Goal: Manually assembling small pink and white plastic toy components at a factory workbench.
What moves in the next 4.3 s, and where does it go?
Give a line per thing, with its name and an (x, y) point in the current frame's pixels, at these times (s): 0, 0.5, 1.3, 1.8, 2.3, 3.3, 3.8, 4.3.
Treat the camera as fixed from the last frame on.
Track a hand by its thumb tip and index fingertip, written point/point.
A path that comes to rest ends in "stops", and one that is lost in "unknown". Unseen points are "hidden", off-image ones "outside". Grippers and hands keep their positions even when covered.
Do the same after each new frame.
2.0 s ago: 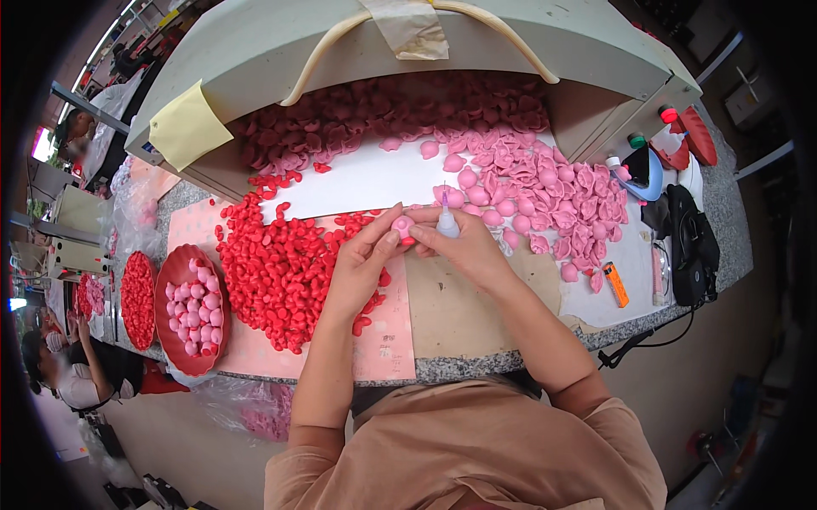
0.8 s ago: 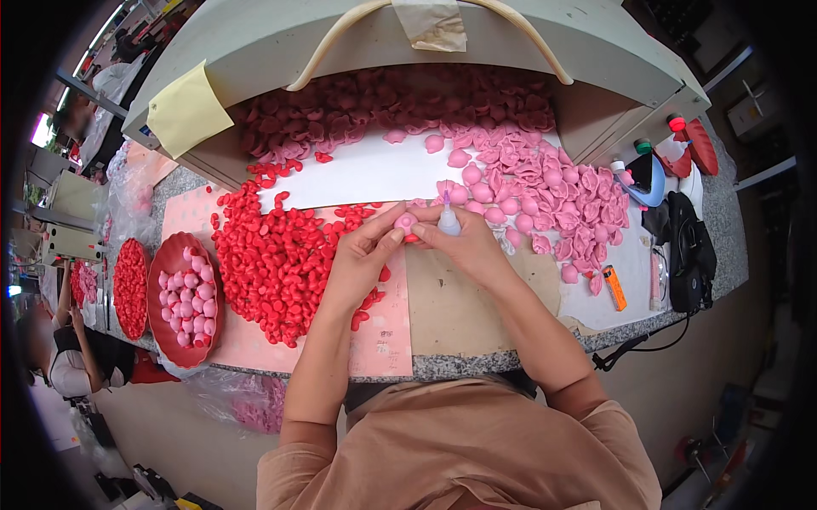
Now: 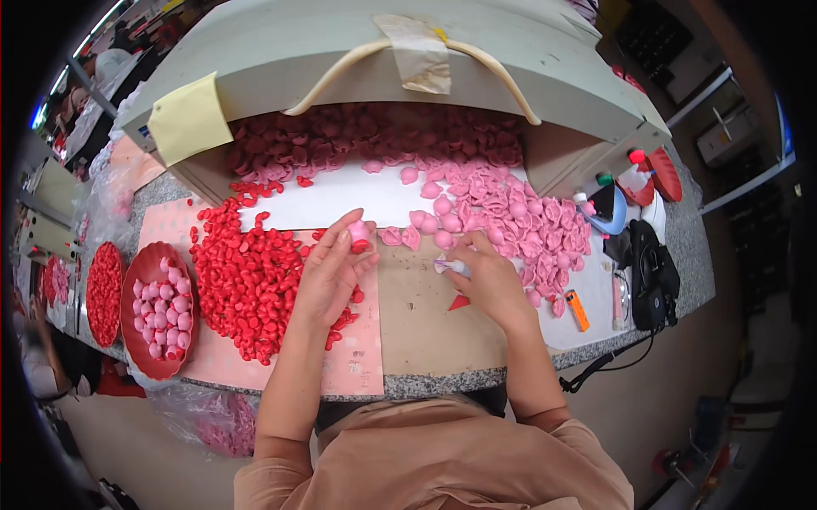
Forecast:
small translucent glue bottle: (456, 266) (409, 242) (420, 252) (433, 238) (429, 240) stops
pink toy with red base: (359, 236) (380, 246) (368, 238) (389, 243) stops
crumpled white tissue: (442, 264) (376, 234) (397, 262) (402, 276) stops
left hand: (345, 233)/(356, 211) (366, 238)/(379, 225) (353, 236)/(366, 218) (376, 249)/(381, 229) (380, 254)/(381, 231) (380, 254)/(381, 232) (380, 254)/(380, 233) (376, 250)/(376, 227)
right hand: (452, 270)/(458, 252) (389, 243)/(393, 233) (398, 256)/(399, 245) (401, 245)/(395, 237) (400, 249)/(392, 238) (397, 249)/(390, 237) (397, 250)/(389, 238) (395, 246)/(387, 231)

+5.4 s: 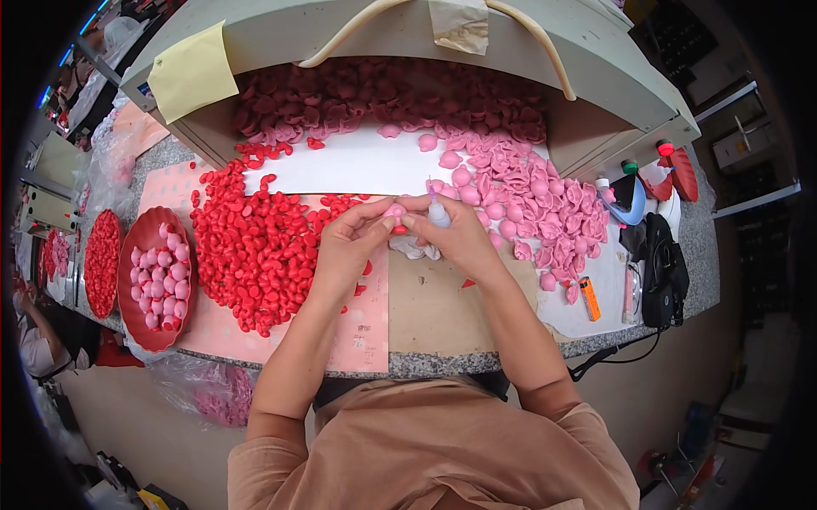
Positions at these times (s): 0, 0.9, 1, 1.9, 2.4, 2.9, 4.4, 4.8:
small translucent glue bottle: (438, 213) (437, 214) (437, 213) (436, 217) (459, 202) (445, 212) (449, 208) (442, 214)
pink toy with red base: (396, 217) (396, 216) (396, 216) (166, 248) hidden hidden hidden hidden
pink plastic half shell: hidden hidden hidden hidden hidden (383, 132) (377, 197) (386, 202)
left hand: (391, 221)/(390, 199) (389, 221)/(391, 202) (389, 220)/(391, 201) (181, 254)/(168, 243) (247, 193)/(243, 174) (387, 134)/(386, 118) (370, 194)/(378, 181) (384, 206)/(385, 188)
right hand: (406, 220)/(401, 207) (407, 217)/(400, 205) (407, 216)/(401, 205) (406, 215)/(404, 203) (432, 192)/(429, 187) (412, 208)/(411, 196) (421, 201)/(412, 190) (409, 213)/(404, 197)

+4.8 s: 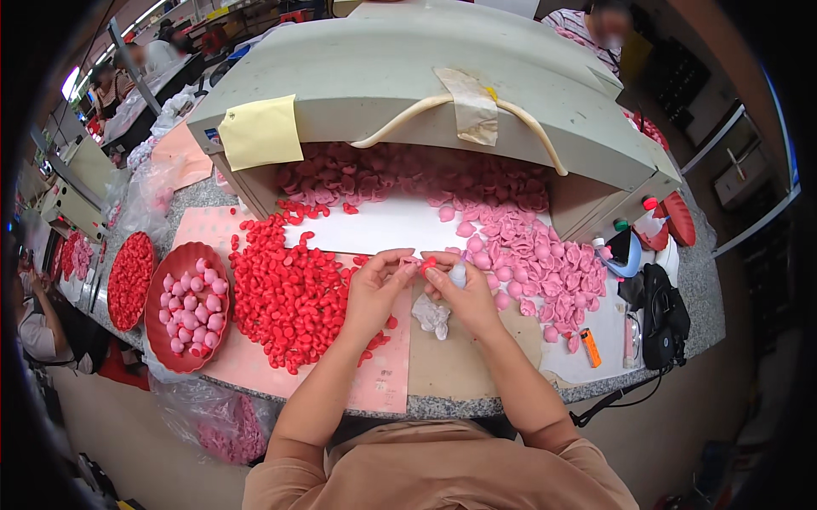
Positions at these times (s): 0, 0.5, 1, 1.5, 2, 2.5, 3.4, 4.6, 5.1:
red plastic base piece: (428, 265) (419, 266) (424, 268) (424, 268) (422, 270) (425, 270) (426, 273) (429, 277) (440, 277)
left hand: (408, 266)/(409, 250) (404, 263)/(406, 256) (410, 263)/(415, 255) (410, 265)/(414, 256) (407, 264)/(414, 254) (410, 266)/(417, 258) (407, 266)/(425, 263) (408, 278)/(420, 268) (418, 269)/(438, 270)
right hand: (430, 272)/(425, 258) (423, 274)/(419, 262) (423, 273)/(416, 272) (423, 273)/(416, 271) (421, 275)/(415, 273) (423, 277)/(416, 271) (421, 281)/(419, 274) (419, 288)/(417, 277) (429, 282)/(429, 279)

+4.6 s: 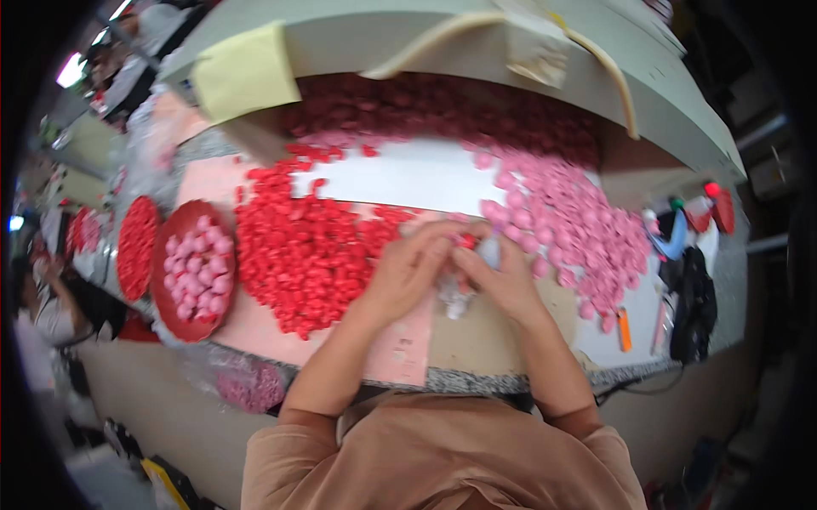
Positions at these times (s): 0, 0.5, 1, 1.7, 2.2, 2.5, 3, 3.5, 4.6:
pink plastic half shell: hidden hidden hidden (447, 233) (415, 217) (425, 222) (432, 231) hidden (457, 222)
red plastic base piece: (467, 241) (480, 241) (462, 241) (455, 230) (449, 227) (445, 226) (438, 223) (460, 230) (467, 231)
left hand: (444, 241)/(458, 230) (456, 232)/(478, 233) (448, 232)/(460, 225) (434, 215)/(455, 217) (412, 218)/(435, 206) (420, 219)/(439, 220) (426, 216)/(439, 225) (451, 227)/(460, 217) (452, 242)/(448, 201)
right hand: (455, 253)/(453, 238) (467, 247)/(466, 241) (455, 249)/(452, 241) (458, 239)/(450, 233) (473, 229)/(463, 225) (470, 229)/(460, 226) (465, 229)/(454, 226) (465, 236)/(457, 232) (481, 220)/(465, 230)

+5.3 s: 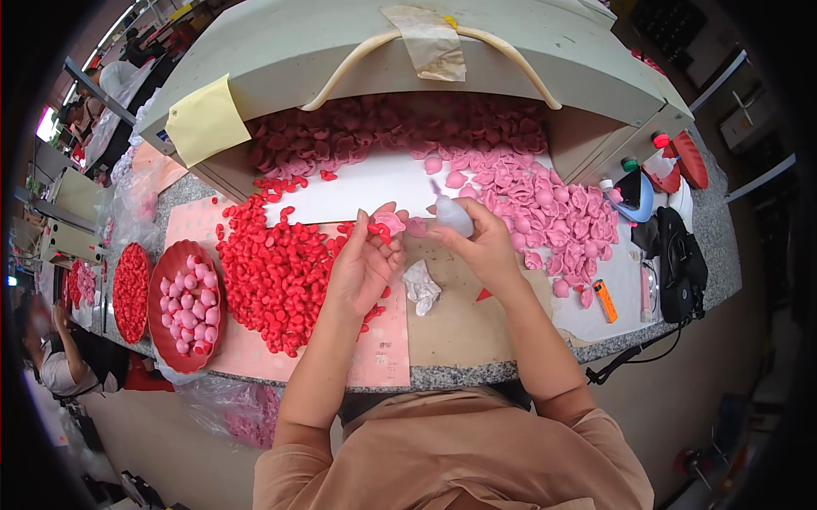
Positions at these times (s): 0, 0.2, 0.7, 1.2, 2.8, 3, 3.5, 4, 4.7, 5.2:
pink plastic half shell: (389, 223) (404, 225) (406, 237) (407, 238) (406, 238) (406, 238) (406, 230) (405, 220) hidden hidden
red plastic base piece: (379, 231) (392, 232) (393, 236) (394, 237) (394, 237) (394, 238) (396, 235) (398, 232) hidden hidden
left hand: (358, 214)/(389, 205) (372, 216)/(404, 210) (380, 221)/(413, 217) (381, 222)/(414, 218) (382, 222)/(412, 220) (381, 222)/(413, 219) (382, 224)/(406, 212) (383, 225)/(399, 206) unknown
right hand: (439, 224)/(441, 211) (457, 209)/(458, 202) (454, 219)/(467, 216) (447, 222)/(463, 220) stops

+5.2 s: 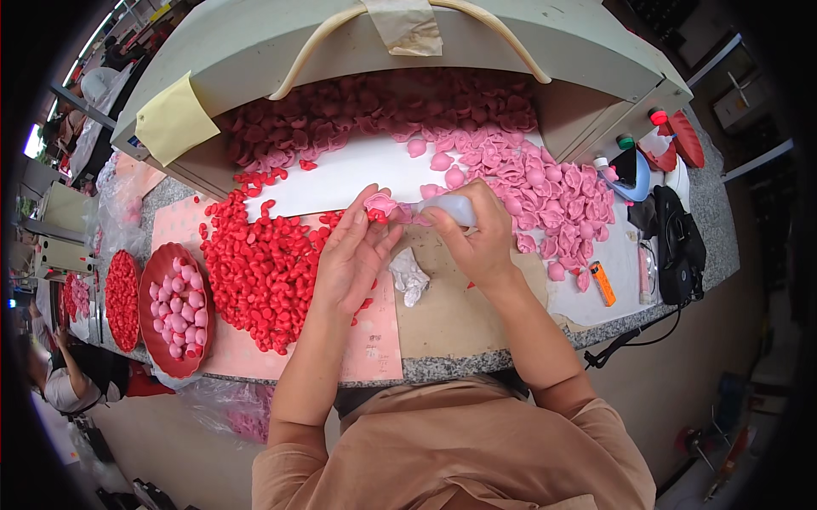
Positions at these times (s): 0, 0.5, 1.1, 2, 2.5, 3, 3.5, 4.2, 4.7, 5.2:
small translucent glue bottle: (448, 210) (445, 213) (444, 213) (444, 211) (477, 197) (526, 219) (499, 253) (491, 256) (504, 230) (473, 240)
pink plastic half shell: hidden (382, 204) (382, 204) (390, 207) (351, 195) (340, 192) (341, 192) (372, 199) (394, 212) (415, 222)
red plastic base piece: hidden (378, 216) (378, 215) (382, 218) (344, 205) (333, 202) (334, 203) (361, 206) (385, 218) (407, 229)
pink plastic half shell: hidden hidden hidden hidden hidden (492, 239) (482, 246) (469, 253) (474, 217) (427, 225)
right hand: (430, 213)/(449, 203) (424, 217)/(444, 207) (426, 218)/(442, 207) (427, 212)/(445, 207) (446, 200)/(463, 194) (499, 213)/(505, 210) (485, 256)/(492, 239) (481, 264)/(474, 242) (485, 222)/(468, 204) (434, 243)/(432, 208)

